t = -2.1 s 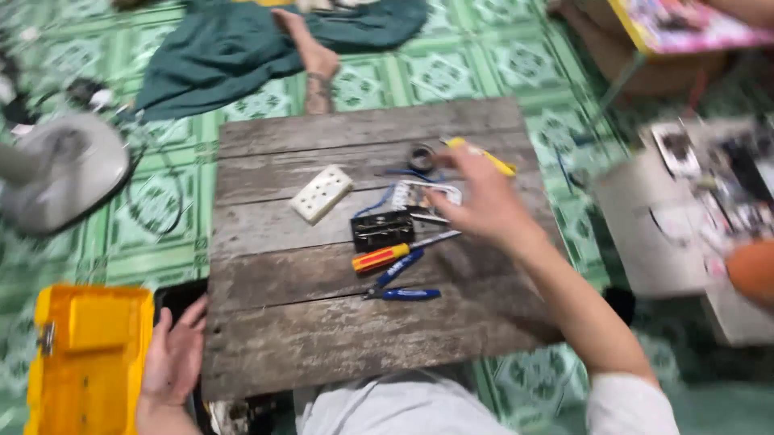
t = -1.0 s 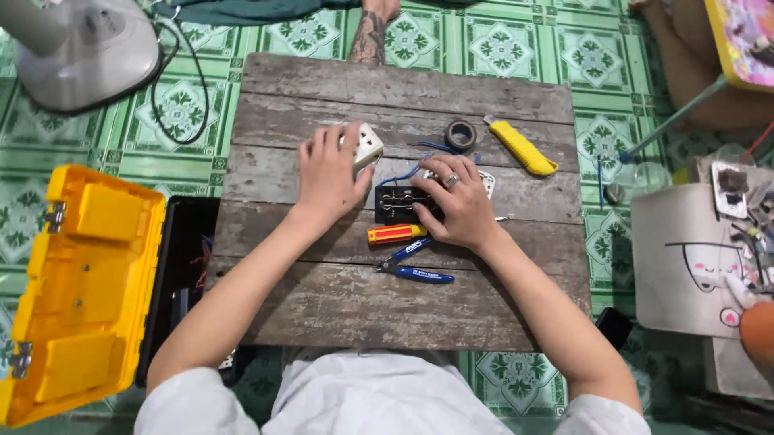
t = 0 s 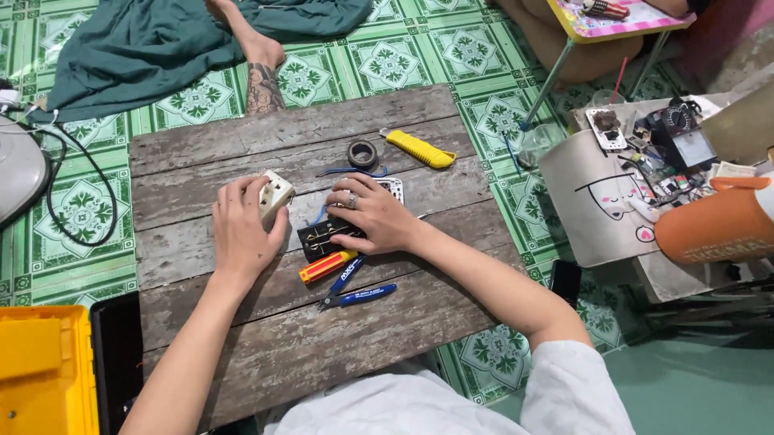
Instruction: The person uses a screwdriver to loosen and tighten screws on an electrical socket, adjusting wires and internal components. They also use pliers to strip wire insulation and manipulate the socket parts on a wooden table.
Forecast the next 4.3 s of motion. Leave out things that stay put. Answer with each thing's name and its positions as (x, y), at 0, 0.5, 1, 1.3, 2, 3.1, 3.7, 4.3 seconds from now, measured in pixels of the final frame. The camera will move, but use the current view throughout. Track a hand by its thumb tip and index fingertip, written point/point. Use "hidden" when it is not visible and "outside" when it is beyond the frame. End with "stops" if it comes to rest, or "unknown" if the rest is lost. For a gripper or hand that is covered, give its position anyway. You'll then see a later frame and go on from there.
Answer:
cream three-outlet socket cover: (269, 198) (273, 196) (272, 195) (272, 195) (273, 195) (287, 191) (286, 192) (277, 189)
short blue wire: (322, 214) (333, 215) (354, 204) (349, 188) (329, 207) (322, 213) (323, 214) (324, 206)
left hand: (282, 209)/(266, 181) (288, 212)/(296, 193) (290, 210)/(292, 205) (288, 212)/(296, 199) (295, 213)/(296, 211) (291, 210)/(287, 209) (298, 215)/(297, 213) (293, 211)/(288, 211)
right hand: (330, 240)/(330, 213) (334, 230)/(320, 213) (346, 209)/(337, 208) (336, 204)/(336, 206) (339, 198)/(336, 207) (354, 200)/(345, 206) (353, 203)/(343, 205) (350, 200)/(339, 200)

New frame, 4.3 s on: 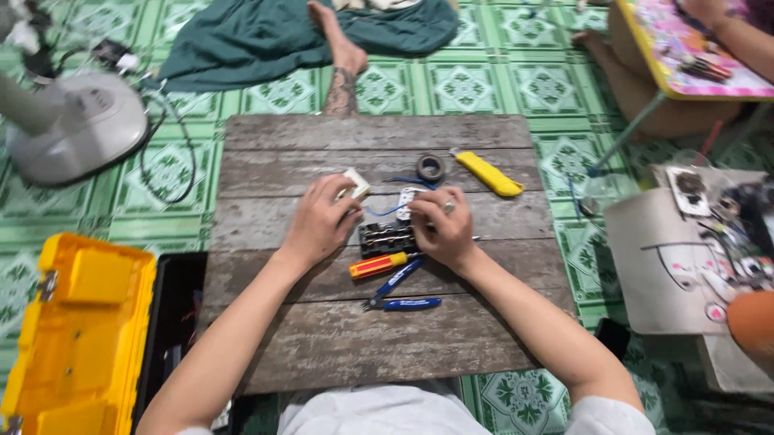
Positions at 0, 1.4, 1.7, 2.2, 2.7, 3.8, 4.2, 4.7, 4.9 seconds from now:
cream three-outlet socket cover: (351, 186) (335, 193) stops
black socket base with brass contacts: (387, 238) (388, 237) (389, 237) (393, 236) (389, 222) (305, 167) stops
left hand: (359, 210)/(354, 208) (376, 253)/(369, 225) (377, 252)/(374, 225) (377, 241)/(374, 223) (375, 234)/(373, 211) (338, 198)/(337, 198) (351, 213)/(353, 213) (360, 221)/(367, 214) (359, 224)/(366, 213)
right hand: (416, 210)/(407, 208) (436, 218)/(429, 221) (420, 232)/(424, 229) (419, 232)/(424, 229) (435, 232)/(429, 205) (435, 226)/(437, 234) (430, 240)/(435, 238) (407, 227)/(405, 231) (403, 225)/(400, 225)

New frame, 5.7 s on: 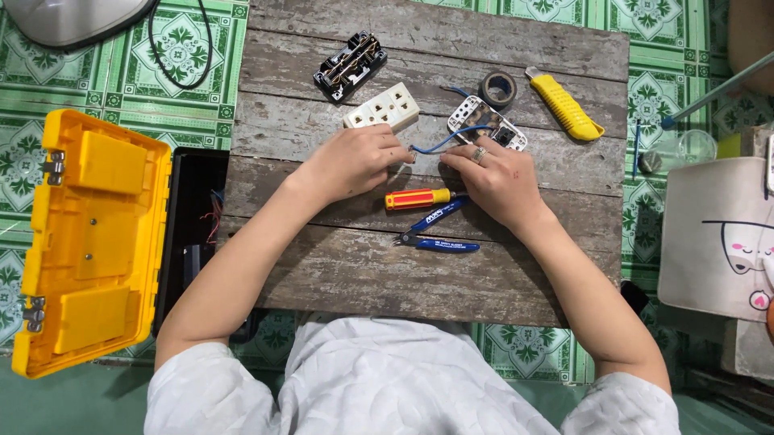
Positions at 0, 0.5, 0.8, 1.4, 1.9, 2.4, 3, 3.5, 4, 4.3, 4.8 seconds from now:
short blue wire: (450, 138) (450, 138) (450, 138) (450, 138) (450, 138) (458, 135) (456, 144) (467, 143) (490, 147) (508, 150) (554, 157)
metal screwdriver shaft: (465, 192) (465, 192) (465, 192) (465, 192) (465, 192) (465, 192) (465, 192) (529, 184) (523, 173) (528, 170) (526, 166)
left hand: (386, 169)/(405, 160) (405, 159)/(409, 155) (412, 160)/(409, 153) (413, 166)/(416, 130) (411, 162)/(424, 140) (415, 160)/(432, 141) (416, 158)/(432, 147) (417, 160)/(431, 153) (423, 176)/(449, 145) (432, 178)/(460, 149) (433, 175)/(454, 151)
right hand: (459, 159)/(448, 163) (455, 161)/(447, 165) (452, 164)/(445, 164) (447, 166)/(443, 164) (447, 167)/(442, 165) (439, 172)/(435, 161) (432, 174)/(434, 168) (436, 171)/(436, 167) (435, 177)/(440, 175) (444, 173)/(449, 173) (444, 179)/(447, 176)

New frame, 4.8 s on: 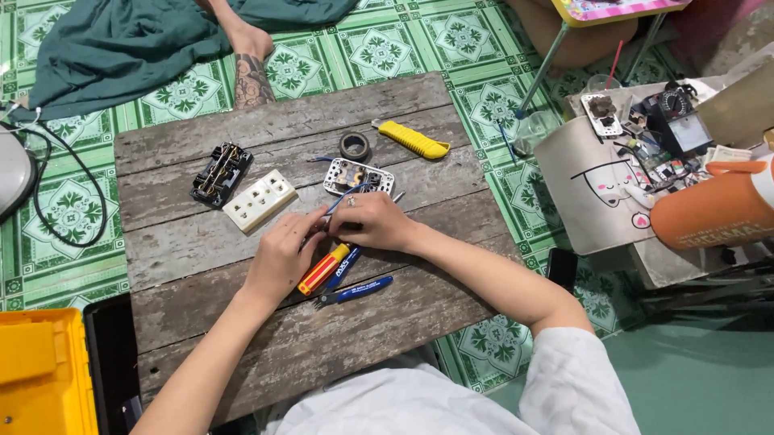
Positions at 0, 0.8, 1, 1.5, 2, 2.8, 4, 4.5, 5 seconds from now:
left hand: (322, 235)/(329, 209) (320, 234)/(326, 218) (317, 233)/(324, 217) (317, 235)/(327, 218) (318, 235)/(327, 220) (305, 224)/(311, 217) (336, 304)/(338, 300) (323, 253)/(302, 262) (332, 281)/(320, 253)
right hand: (335, 234)/(334, 231) (333, 229)/(331, 234) (331, 229)/(327, 229) (330, 231)/(328, 229) (327, 227)/(333, 221) (328, 224)/(339, 225) (323, 222)/(337, 221) (323, 238)/(335, 233) (338, 255)/(337, 243)

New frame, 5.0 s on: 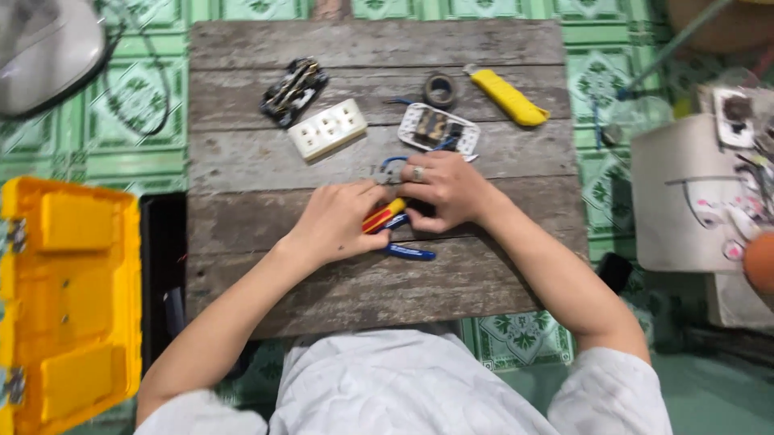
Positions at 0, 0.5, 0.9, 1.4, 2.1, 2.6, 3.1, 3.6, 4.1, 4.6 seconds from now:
left hand: (390, 234)/(384, 202) (394, 237)/(388, 207) (392, 236)/(386, 206) (390, 236)/(385, 206) (391, 236)/(385, 206) (391, 234)/(385, 205) (376, 223)/(381, 203) (369, 189)/(360, 206) (366, 186)/(372, 199) (392, 151)/(401, 142)
right hand: (404, 209)/(404, 195) (406, 210)/(404, 196) (407, 208)/(405, 194) (408, 208)/(404, 195) (407, 208)/(403, 195) (407, 209)/(406, 194) (398, 263)/(404, 225) (409, 260)/(396, 224) (423, 262)/(418, 213) (423, 266)/(407, 231)

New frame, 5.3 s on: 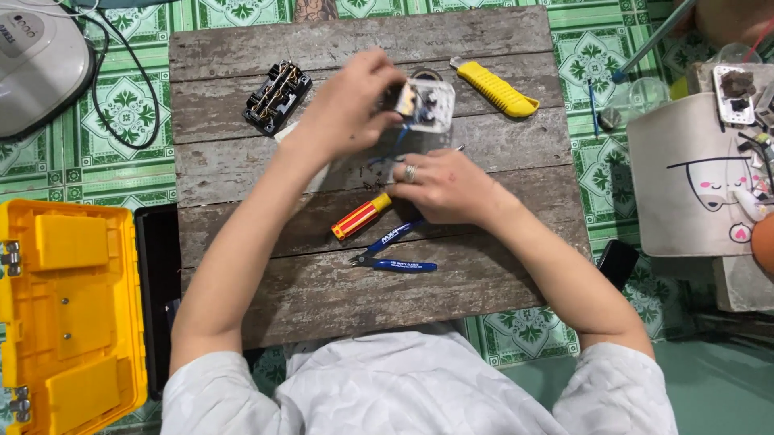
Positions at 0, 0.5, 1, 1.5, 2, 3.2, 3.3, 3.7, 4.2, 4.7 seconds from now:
white socket plate with dark modules: (418, 105) (318, 117) (249, 113) (322, 155) (317, 152) (321, 164) (317, 158) (314, 154) (316, 153) (323, 156)
short blue wire: (400, 139) (344, 149) (331, 191) stops
red and yellow screwdriver handle: (362, 216) (362, 216) (352, 212) (346, 225) (350, 231) stops
metal screwdriver shaft: (455, 150) (455, 150) (405, 174) (340, 208) (346, 167) (325, 182) (330, 184) (322, 189) (309, 190) (315, 180)
left hand: (394, 122)/(399, 84) (310, 136)/(302, 102) (254, 152)/(236, 119) (317, 170)/(309, 140) (303, 165)/(310, 135) (339, 183)/(337, 157) (334, 179)/(340, 158) (328, 173)/(342, 158) (330, 173)/(335, 150) (342, 177)/(339, 149)
right hand: (406, 187)/(392, 188) (391, 192)/(392, 186) (386, 195)/(390, 191) (387, 204)/(394, 184) (401, 161)/(387, 152) (390, 165)/(386, 157) (391, 165)/(388, 158) (387, 165)/(380, 161) (386, 170)/(377, 162) (388, 164)/(382, 157)

